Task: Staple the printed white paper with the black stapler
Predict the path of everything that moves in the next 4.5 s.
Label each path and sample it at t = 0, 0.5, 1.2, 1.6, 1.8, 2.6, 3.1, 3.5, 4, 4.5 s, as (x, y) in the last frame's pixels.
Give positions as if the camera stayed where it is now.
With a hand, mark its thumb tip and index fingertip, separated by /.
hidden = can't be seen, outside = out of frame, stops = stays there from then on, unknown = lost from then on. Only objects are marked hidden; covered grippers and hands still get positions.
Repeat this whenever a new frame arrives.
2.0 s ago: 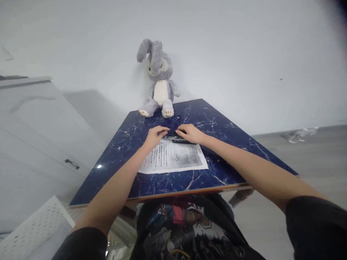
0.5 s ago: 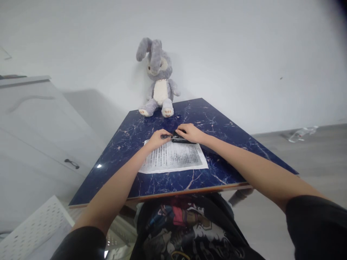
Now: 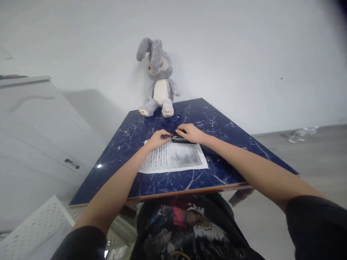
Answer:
left hand: (171, 139)/(173, 136) (171, 139)/(172, 136) (168, 131)/(168, 130) (168, 132)/(168, 132) (167, 130)/(168, 132) (170, 134)/(171, 131) (170, 135)/(171, 132) (169, 138)/(171, 135) stops

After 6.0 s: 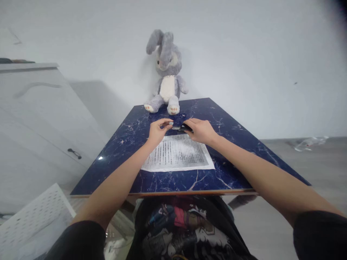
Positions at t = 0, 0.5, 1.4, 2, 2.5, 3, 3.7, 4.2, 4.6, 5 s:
black stapler: (184, 129) (184, 129) (187, 129) (182, 141) (181, 143) (201, 141) (212, 129) (211, 132) stops
printed white paper: (178, 153) (178, 153) (178, 153) (178, 153) (178, 153) (196, 154) (172, 146) (172, 151) stops
left hand: (172, 126)/(173, 121) (174, 130)/(176, 129) (175, 131)/(177, 127) (180, 149)/(181, 134) (173, 137)/(173, 137) (175, 139)/(176, 136) (165, 134)/(166, 133) (166, 136)/(170, 133) (166, 136)/(170, 134) (187, 147)/(194, 140)
right hand: (187, 130)/(184, 126) (187, 130)/(184, 126) (188, 131)/(184, 124) (180, 146)/(176, 143) (182, 148)/(176, 140) (205, 146)/(203, 142) (211, 133)/(213, 130) (206, 139)/(208, 134) (204, 140)/(205, 136) (203, 140)/(204, 136)

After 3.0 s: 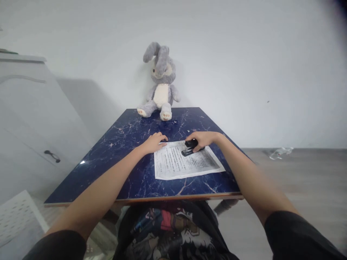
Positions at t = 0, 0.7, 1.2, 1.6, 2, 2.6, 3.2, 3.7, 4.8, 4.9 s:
black stapler: (190, 147) (201, 136) (200, 139) (198, 141) (199, 141) (199, 143) (197, 145) (202, 142) (207, 141) (205, 140)
printed white paper: (185, 159) (163, 151) (162, 156) (161, 157) (161, 158) (164, 158) (164, 158) (164, 159) (158, 155) (156, 156)
left hand: (166, 144)/(168, 142) (157, 139)/(158, 139) (158, 141)/(162, 138) (158, 141)/(162, 139) (178, 152)/(184, 146) (184, 156)/(194, 151) (186, 156)/(194, 150) (186, 157)/(191, 155) (172, 146)/(171, 136) (169, 145)/(168, 137)
right hand: (194, 152)/(192, 149) (200, 140)/(202, 137) (196, 145)/(197, 141) (193, 147)/(194, 142) (193, 146)/(193, 143) (184, 129)/(187, 140) (184, 132)/(185, 138) (179, 140)/(181, 142) (214, 144)/(207, 139) (210, 145)/(206, 142)

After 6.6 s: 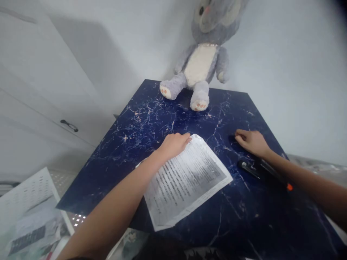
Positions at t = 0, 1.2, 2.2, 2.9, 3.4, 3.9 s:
black stapler: (264, 174) (222, 165) (213, 156) (241, 155) hidden hidden
printed white paper: (182, 180) (185, 172) stops
left hand: (191, 138)/(188, 141) (204, 146)/(212, 140) (176, 119)/(189, 129) (172, 123)/(185, 124) unknown
right hand: (237, 137)/(239, 140) (226, 171)/(230, 171) (212, 161)/(212, 157) (232, 158)/(237, 161) unknown

